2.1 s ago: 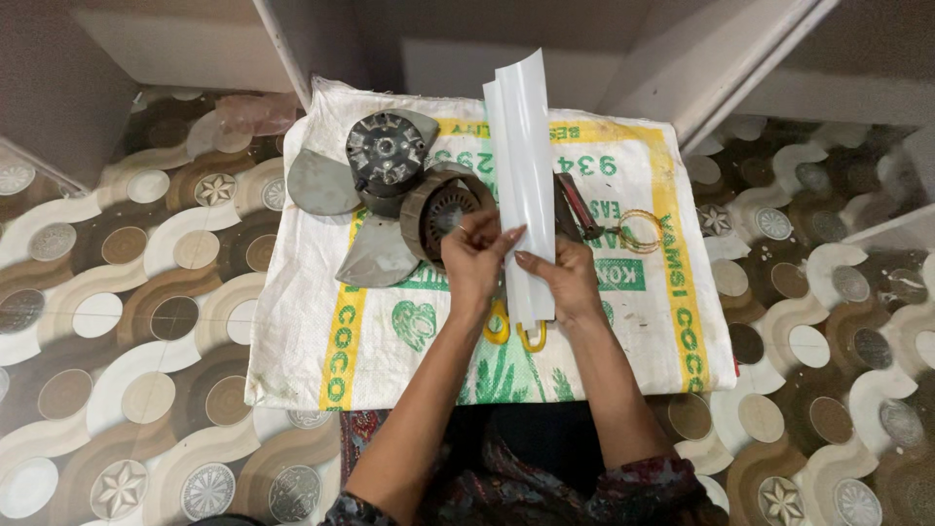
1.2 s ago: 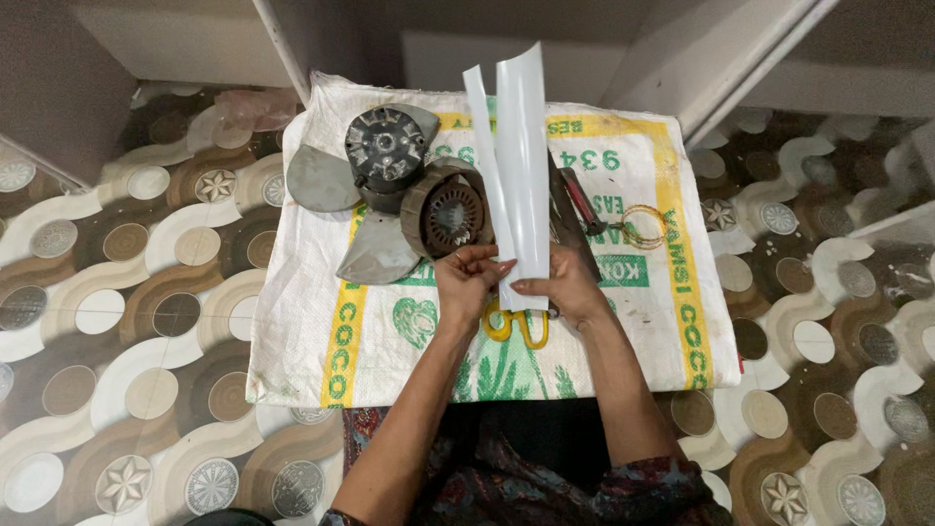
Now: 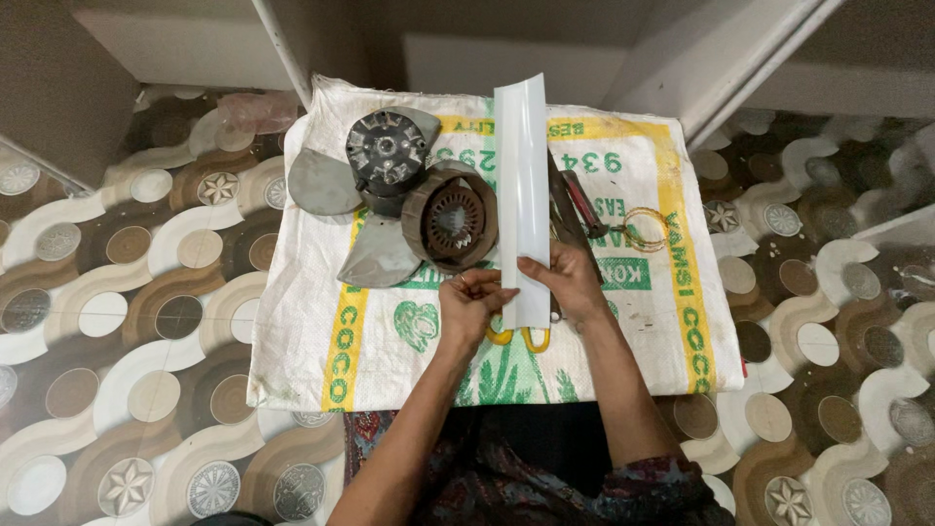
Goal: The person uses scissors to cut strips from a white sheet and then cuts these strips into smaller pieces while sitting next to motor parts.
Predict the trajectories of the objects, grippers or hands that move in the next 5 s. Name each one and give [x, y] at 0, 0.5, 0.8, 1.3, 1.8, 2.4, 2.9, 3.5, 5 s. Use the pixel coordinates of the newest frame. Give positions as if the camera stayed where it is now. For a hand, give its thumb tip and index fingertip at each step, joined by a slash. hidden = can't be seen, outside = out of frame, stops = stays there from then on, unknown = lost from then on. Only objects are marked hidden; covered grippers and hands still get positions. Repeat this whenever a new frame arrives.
wide white plastic sheet: [526, 202] [516, 206] [516, 203] [542, 217] [541, 215] [538, 215] [531, 214] [528, 211] [507, 183]
narrow white plastic strip: [504, 205] [495, 208] [495, 206] [521, 217] [520, 216] [517, 215] [514, 216] [509, 214] [486, 188]
right hand: [519, 267]/[518, 255] [509, 256]/[509, 248] [507, 259]/[510, 251] [526, 235]/[526, 230] [522, 232]/[523, 225] [522, 226]/[520, 226] [516, 248]/[518, 235] [513, 247]/[516, 238] [497, 223]/[500, 215]

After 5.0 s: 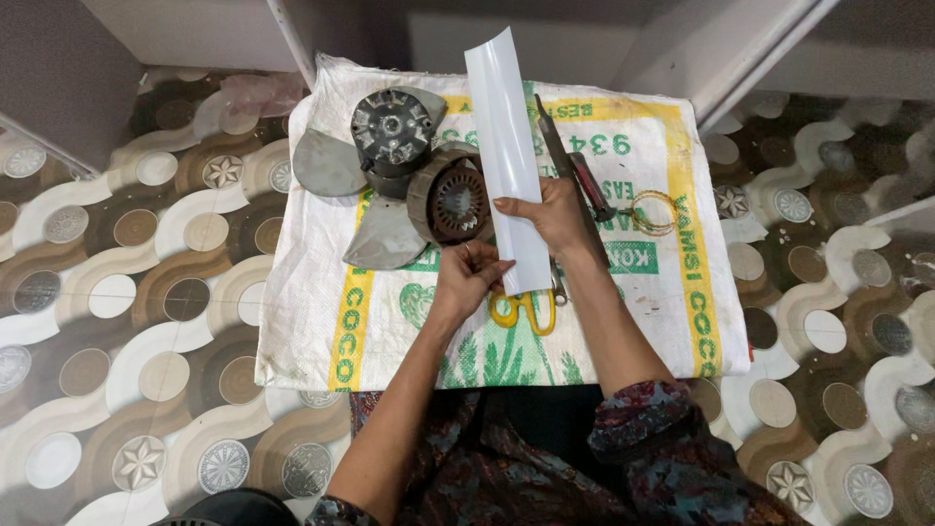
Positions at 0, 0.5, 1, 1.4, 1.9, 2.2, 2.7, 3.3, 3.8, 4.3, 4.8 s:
wide white plastic sheet: [510, 164] [488, 141] [488, 112] [467, 95] [459, 92] [474, 96] [485, 96] [488, 95] [480, 89] [484, 81] [481, 80]
narrow white plastic strip: [488, 169] [467, 149] [461, 118] [443, 101] [434, 106] [451, 104] [463, 102] [466, 101] [458, 95] [458, 88] [454, 87]
yellow-handled scissors: [522, 301] [522, 301] [519, 275] [558, 294] [544, 302] [534, 295] [544, 276] [549, 274] [550, 275] [555, 280] [556, 281]
left hand: [509, 261]/[506, 261] [499, 238]/[498, 238] [497, 213]/[496, 213] [492, 193]/[491, 193] [487, 186]/[485, 185] [495, 189]/[493, 189] [497, 187]/[496, 183] stops
right hand: [499, 205]/[502, 197] [533, 209]/[552, 196] [506, 302]/[528, 271] [560, 330]/[563, 304] [556, 337]/[550, 315] [552, 321]/[538, 311] [576, 302]/[543, 291] [578, 300]/[543, 297] [582, 304]/[543, 298] [582, 309]/[544, 298] [581, 315]/[544, 296]

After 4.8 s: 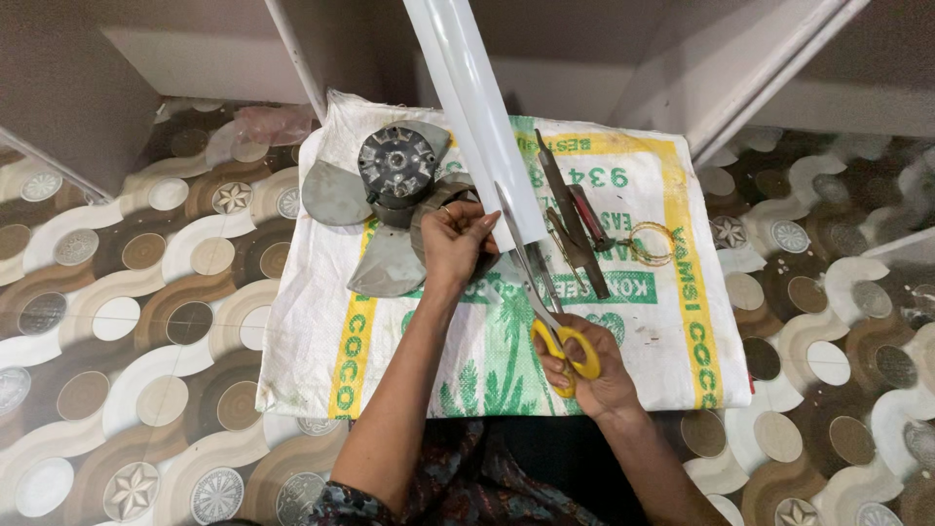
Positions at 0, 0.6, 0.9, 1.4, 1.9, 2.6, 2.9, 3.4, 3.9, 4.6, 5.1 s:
wide white plastic sheet: [479, 120] [476, 120] [478, 119] [480, 122] [484, 131] [485, 141] [496, 136] [479, 137] [481, 141] [490, 143] [496, 149]
narrow white plastic strip: [454, 126] [451, 127] [454, 127] [454, 131] [462, 143] [469, 181] [483, 212] [556, 218] stops
left hand: [493, 213]/[492, 213] [492, 212]/[491, 215] [493, 214]/[493, 216] [490, 214]/[490, 217] [499, 222]/[498, 218] [474, 209]/[472, 198] [490, 242]/[492, 233] [486, 211]/[483, 212] [484, 214]/[485, 219] [489, 217]/[491, 222] [493, 219]/[493, 223]
right hand: [576, 344]/[541, 324] [573, 350]/[548, 319] [556, 358]/[547, 318] [557, 349]/[542, 316] [555, 357]/[544, 322] [563, 366]/[553, 329] [567, 368]/[552, 329] [569, 368]/[549, 333] [559, 365]/[536, 331] [553, 354]/[532, 328] [557, 354]/[530, 326]

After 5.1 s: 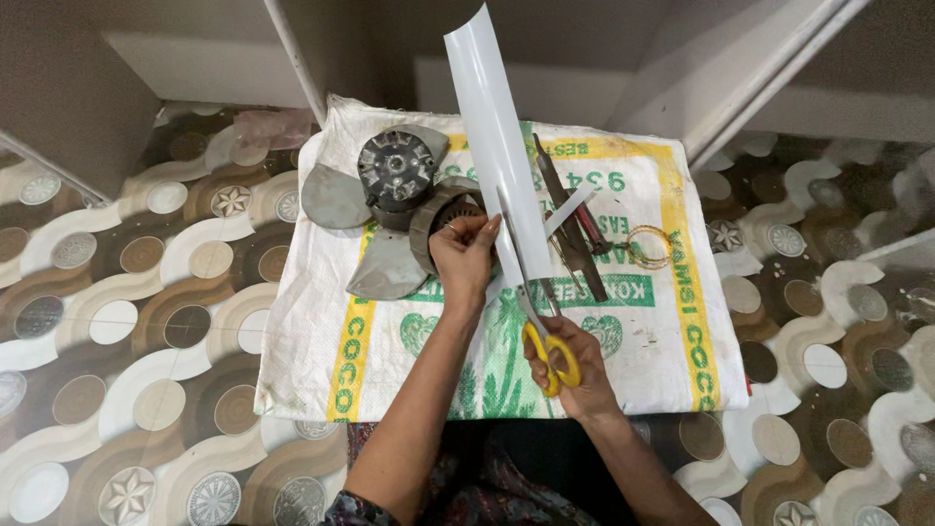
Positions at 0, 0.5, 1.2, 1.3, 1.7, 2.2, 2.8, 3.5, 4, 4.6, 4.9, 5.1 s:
wide white plastic sheet: [498, 149] [506, 161] [507, 163] [506, 163] [505, 167] [524, 188] [514, 189] [507, 190] [516, 195] [515, 198] stops
yellow-handled scissors: [533, 316] [535, 316] [533, 314] [534, 314] [531, 313] [540, 332] [540, 333] [543, 335] [549, 334] [549, 337] [558, 345] [548, 339]
left hand: [496, 219]/[495, 222] [498, 210]/[497, 220] [493, 213]/[494, 223] [494, 213]/[493, 225] [490, 210]/[492, 220] [497, 212]/[497, 223] [491, 214]/[493, 224] [479, 200]/[482, 206] [488, 206]/[491, 216] [484, 204]/[489, 215] [480, 199]/[485, 208] [475, 192]/[478, 202]
right hand: [560, 353]/[532, 325] [554, 348]/[530, 320] [553, 342]/[528, 321] [552, 343]/[530, 321] [550, 347]/[529, 318] [552, 344]/[530, 330] [555, 345]/[530, 328] [550, 346]/[539, 328] [555, 347]/[539, 342] [557, 349]/[536, 328] [548, 352]/[541, 347] [545, 352]/[537, 355]

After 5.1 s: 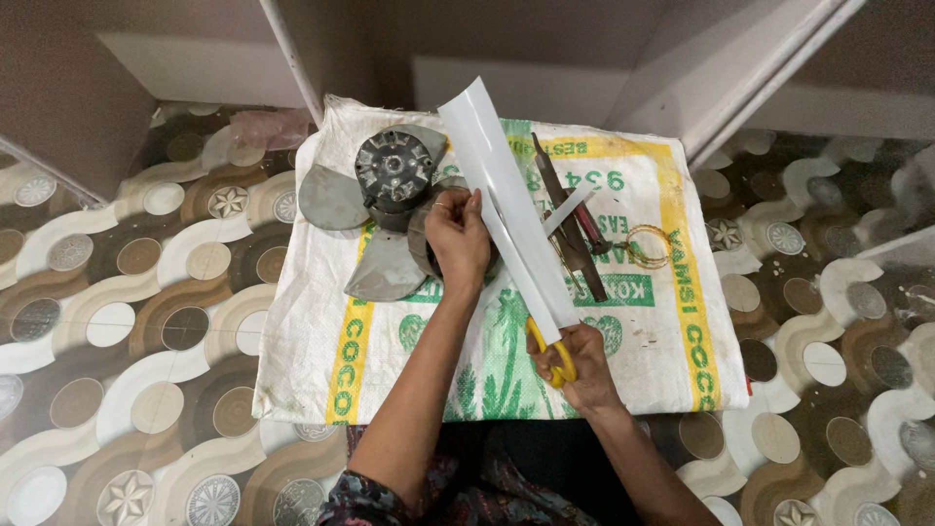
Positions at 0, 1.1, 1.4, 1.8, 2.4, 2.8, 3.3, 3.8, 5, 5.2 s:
wide white plastic sheet: [514, 205] [507, 197] [498, 183] [530, 200] [530, 212] [529, 213] [526, 215] [529, 211] [522, 219] [525, 223]
yellow-handled scissors: [548, 339] [556, 341] [548, 335] [567, 325] [540, 320] [568, 325] [544, 315] [536, 323] [544, 330] [544, 336]
left hand: [475, 193]/[478, 203] [472, 194]/[473, 201] [468, 196]/[468, 199] [498, 209]/[497, 218] [499, 213]/[502, 224] [498, 212]/[502, 221] [488, 197]/[493, 210] [490, 198]/[493, 214] [483, 192]/[487, 208] [486, 188]/[486, 209]
right hand: [545, 352]/[537, 355] [557, 344]/[544, 341] [555, 346]/[544, 347] [565, 336]/[547, 316] [562, 328]/[538, 314] [551, 326]/[541, 318] [550, 339]/[540, 324] [547, 343]/[531, 326] [544, 348]/[535, 326] [559, 358]/[535, 338]

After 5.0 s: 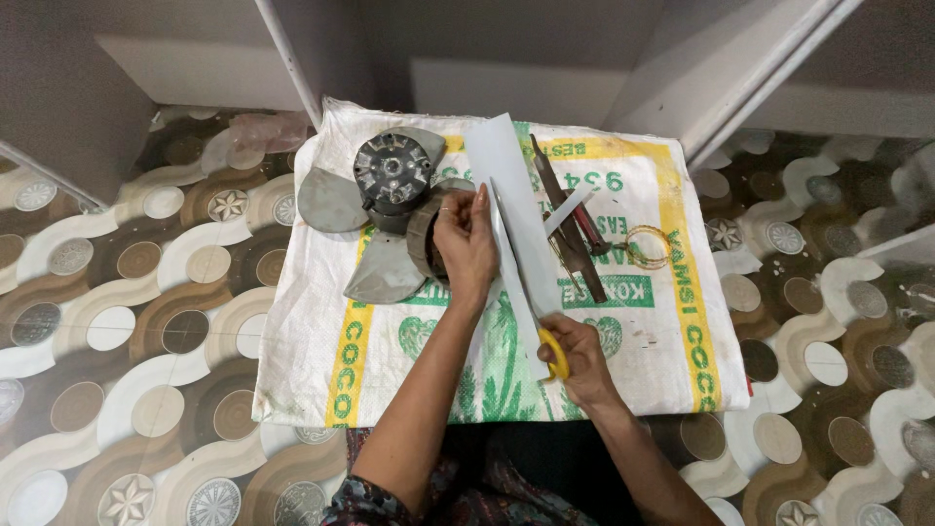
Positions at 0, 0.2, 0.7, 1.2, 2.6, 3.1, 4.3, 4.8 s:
wide white plastic sheet: [520, 219] [523, 223] [530, 233] [525, 240] [537, 254] [532, 254] [607, 274] [607, 274]
narrow white plastic strip: hidden hidden hidden hidden [526, 322] [521, 320] [517, 291] [514, 278]
yellow-handled scissors: [542, 330] [542, 336] [536, 321] [533, 323] [531, 302] [527, 302] [568, 256] [542, 317]
left hand: [481, 192]/[485, 208] [484, 188]/[484, 209] [490, 205]/[492, 226] [474, 187]/[479, 204] [496, 217]/[499, 234] [481, 196]/[485, 213] [491, 172]/[492, 180] [492, 164]/[500, 175]
right hand: [542, 348]/[534, 326] [558, 358]/[534, 338] [537, 344]/[533, 323] [536, 347]/[532, 330] [542, 332]/[537, 315] [532, 332]/[529, 316] [554, 297]/[584, 278] [522, 286]/[524, 274]

